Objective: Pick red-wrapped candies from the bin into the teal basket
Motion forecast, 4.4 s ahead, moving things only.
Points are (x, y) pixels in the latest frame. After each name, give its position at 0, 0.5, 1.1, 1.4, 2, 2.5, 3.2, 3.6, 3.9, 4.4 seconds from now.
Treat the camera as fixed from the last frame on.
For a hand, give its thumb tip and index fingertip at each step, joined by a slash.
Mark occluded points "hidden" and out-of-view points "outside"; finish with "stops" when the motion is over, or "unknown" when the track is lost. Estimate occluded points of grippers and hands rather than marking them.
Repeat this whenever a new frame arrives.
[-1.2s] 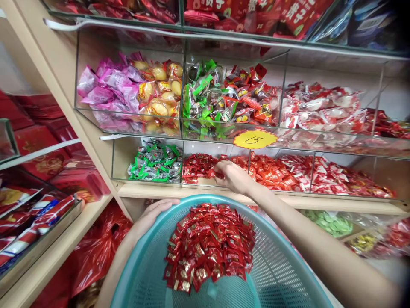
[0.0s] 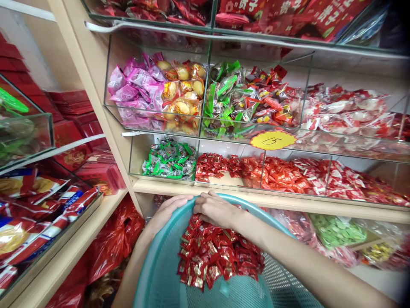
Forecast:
teal plastic basket: (222, 260) (225, 253) (226, 247) (227, 248) (233, 261) (234, 267) (234, 269) (233, 265) (229, 258) (223, 257)
red-wrapped candy: hidden hidden hidden (222, 175) (234, 183) (217, 219) hidden hidden hidden hidden
right hand: (200, 217)/(197, 218) (202, 200)/(197, 199) (224, 177)/(216, 175) (226, 178)/(219, 177) (237, 188)/(232, 184) (223, 225)/(215, 221) (223, 244)/(221, 244) (224, 239)/(220, 239) (226, 231)/(218, 226) (198, 183)/(204, 180)

